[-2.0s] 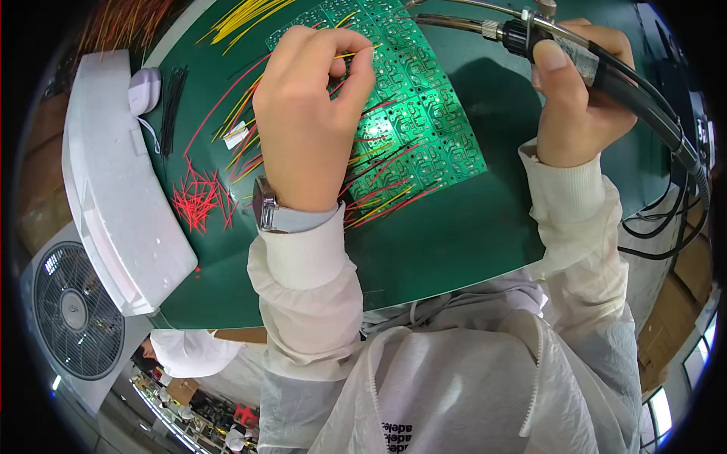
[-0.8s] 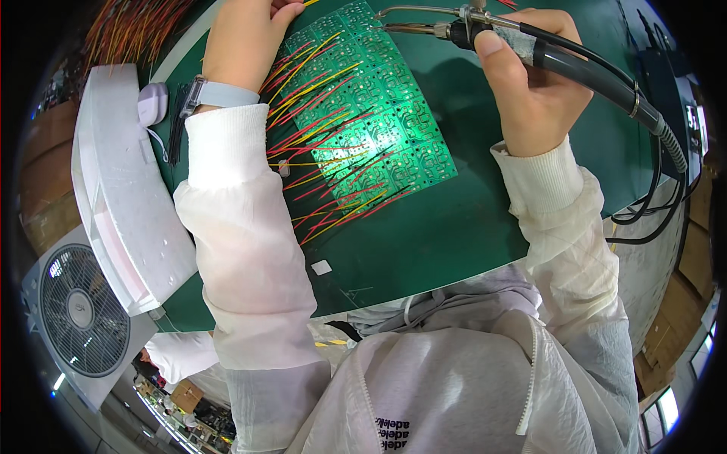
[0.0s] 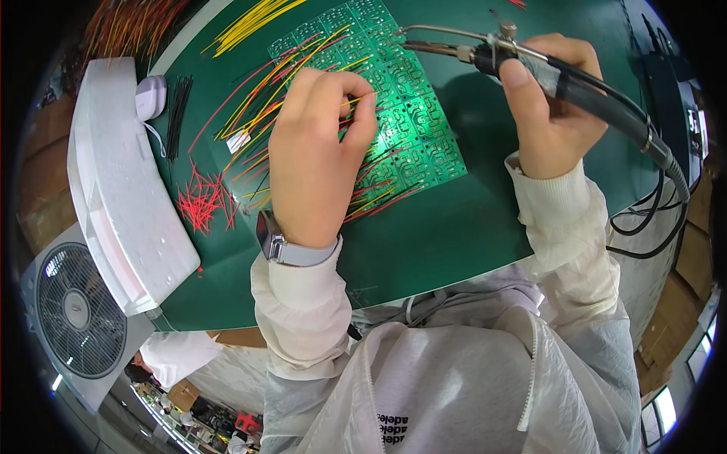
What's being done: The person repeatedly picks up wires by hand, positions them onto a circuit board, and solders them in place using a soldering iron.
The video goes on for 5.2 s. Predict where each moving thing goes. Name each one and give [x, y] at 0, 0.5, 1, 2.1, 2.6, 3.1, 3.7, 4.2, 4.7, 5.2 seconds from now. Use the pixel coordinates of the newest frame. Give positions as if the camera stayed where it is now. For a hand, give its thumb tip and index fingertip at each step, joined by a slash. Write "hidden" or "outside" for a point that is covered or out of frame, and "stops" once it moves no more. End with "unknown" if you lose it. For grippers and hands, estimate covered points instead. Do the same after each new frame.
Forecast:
soldering iron with solder feeder: [545, 77] [553, 117] [553, 121] [536, 151] [538, 151] [537, 150] stops
yellow wire: [351, 102] [357, 104] [352, 106] hidden hidden hidden [365, 107] stops
right hand: [504, 60]/[528, 47] [507, 112]/[534, 94] [515, 112]/[540, 93] [480, 148]/[523, 107] stops

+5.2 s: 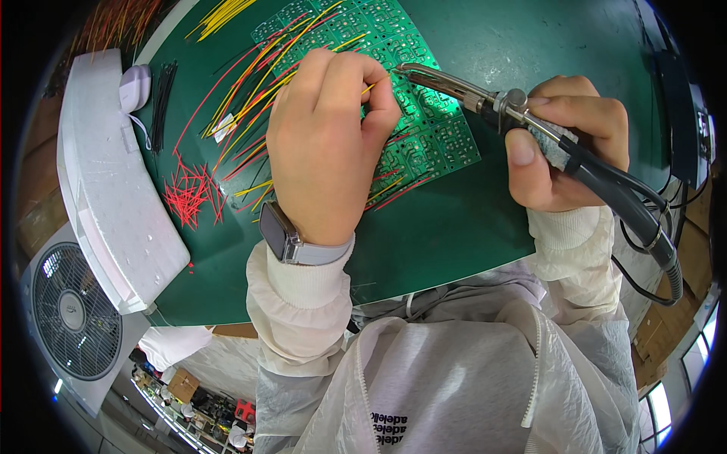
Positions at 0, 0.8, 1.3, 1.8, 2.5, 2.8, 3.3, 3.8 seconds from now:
soldering iron with solder feeder: [553, 145] [607, 86] [603, 80] [594, 73] [593, 79] [581, 140] [577, 164] [565, 158]
yellow wire: hidden hidden hidden outside [343, 47] [382, 110] [400, 109] [399, 107]
left hand: [366, 83]/[368, 79] [366, 84]/[368, 80] [358, 74]/[359, 70] outside outside [370, 121]/[371, 100] [379, 114]/[379, 105] [376, 114]/[377, 105]
right hand: [493, 137]/[544, 96] [580, 70]/[597, 56] [571, 56]/[591, 48] [558, 52]/[581, 43] [558, 57]/[579, 48] [537, 131]/[580, 104] [534, 155]/[570, 132] [517, 154]/[555, 128]

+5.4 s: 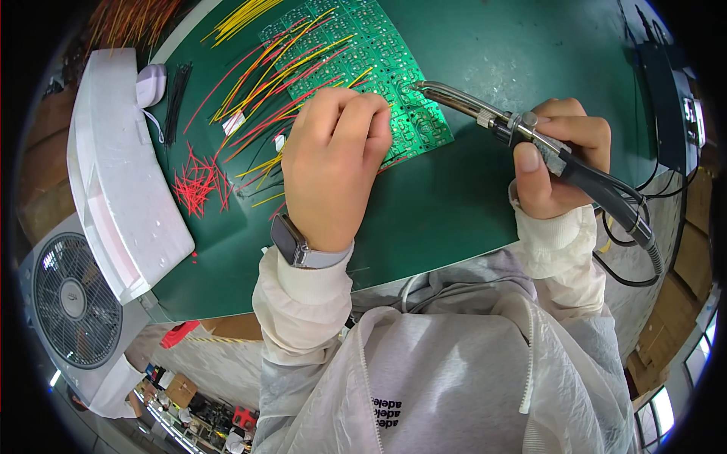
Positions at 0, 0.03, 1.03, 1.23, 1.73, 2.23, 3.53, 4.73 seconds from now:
soldering iron with solder feeder: [551, 155] [551, 155] [541, 148] [542, 147] [548, 147] [556, 181] [541, 184] [551, 188]
yellow wire: [389, 106] [388, 106] [364, 111] stops
yellow wire: hidden hidden outside outside [341, 33] [374, 144] stops
left hand: [370, 113]/[373, 105] [370, 113]/[373, 105] outside outside [341, 61]/[333, 50] [383, 141]/[382, 133] [384, 147]/[381, 134] [383, 139]/[383, 132]
right hand: [508, 149]/[546, 121] [507, 149]/[547, 120] [492, 131]/[531, 109] [493, 128]/[532, 107] [500, 132]/[541, 110] [517, 180]/[549, 151] [495, 183]/[528, 154] [504, 191]/[537, 159]

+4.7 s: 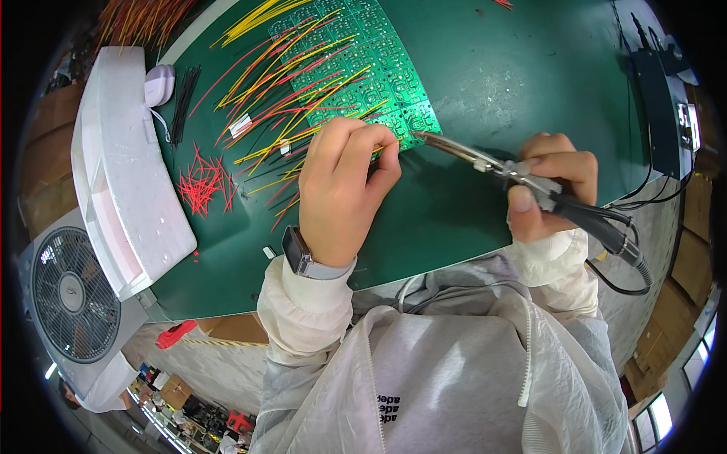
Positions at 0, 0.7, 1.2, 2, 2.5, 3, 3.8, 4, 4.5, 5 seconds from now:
soldering iron with solder feeder: [542, 192] [597, 16] [599, 21] [597, 20] [571, 8] [531, 5] [517, 42] [513, 42] [507, 42] [506, 40]
green circuit board: [353, 73] [353, 73] [353, 73] [353, 73] [353, 73] [364, 107] [373, 113] stops
yellow wire: [377, 150] [388, 160] [377, 202] stops
red wire: hidden hidden outside outside outside [322, 31] [331, 37] stops
left hand: [383, 145]/[384, 139] [393, 162]/[394, 151] outside outside outside [344, 26]/[334, 22] [354, 37]/[343, 33] stops
right hand: [497, 195]/[528, 165] outside outside outside outside outside [477, 26]/[507, 35] [473, 26]/[503, 34] [469, 30]/[496, 33] [467, 31]/[496, 36]

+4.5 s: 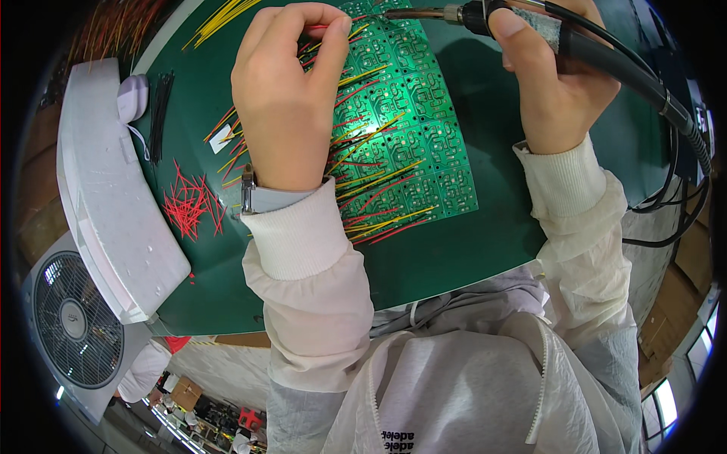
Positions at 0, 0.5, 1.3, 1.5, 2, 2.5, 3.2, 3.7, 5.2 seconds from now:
soldering iron with solder feeder: [543, 33] [542, 31] [538, 30] [557, 31] [653, 41] [642, 34] [582, 37] [577, 88] [562, 96]
red wire: [320, 27] [320, 27] [319, 28] [319, 26] [254, 73] stops
red wire: hidden hidden hidden hidden hidden outside [330, 58] [344, 66] hidden
right hand: [499, 15]/[527, 21] [497, 16]/[527, 25] [483, 23]/[518, 22] [492, 3]/[537, 11] outside/[621, 5] outside/[623, 2] [549, 14]/[572, 13] [537, 69]/[564, 64] [525, 87]/[553, 67]

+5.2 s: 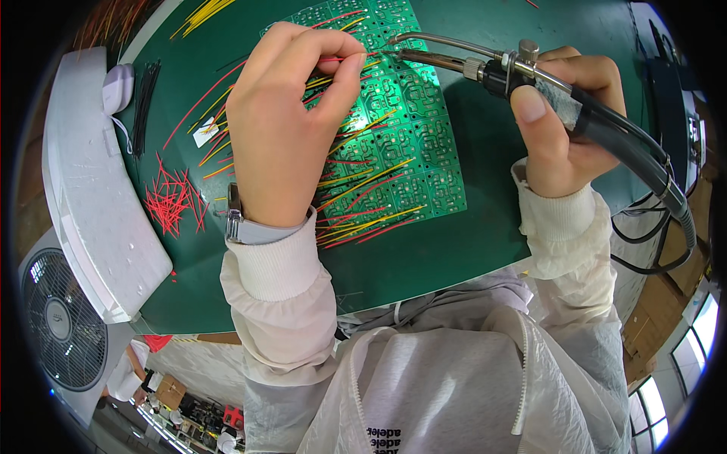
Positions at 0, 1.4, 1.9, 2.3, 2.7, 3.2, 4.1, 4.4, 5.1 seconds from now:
soldering iron with solder feeder: [557, 100] [649, 106] [573, 170] [574, 172] [564, 170] [560, 175] [648, 133] [634, 130] [637, 129]
red wire: hidden outside [357, 106] [352, 107] [352, 106] hidden hidden hidden hidden
right hand: [520, 90]/[548, 71] [631, 82]/[651, 95] [517, 153]/[578, 132] [526, 164]/[571, 134] [511, 165]/[557, 133] [505, 169]/[550, 134] [641, 114]/[649, 112] [622, 103]/[647, 110] [625, 103]/[647, 110]

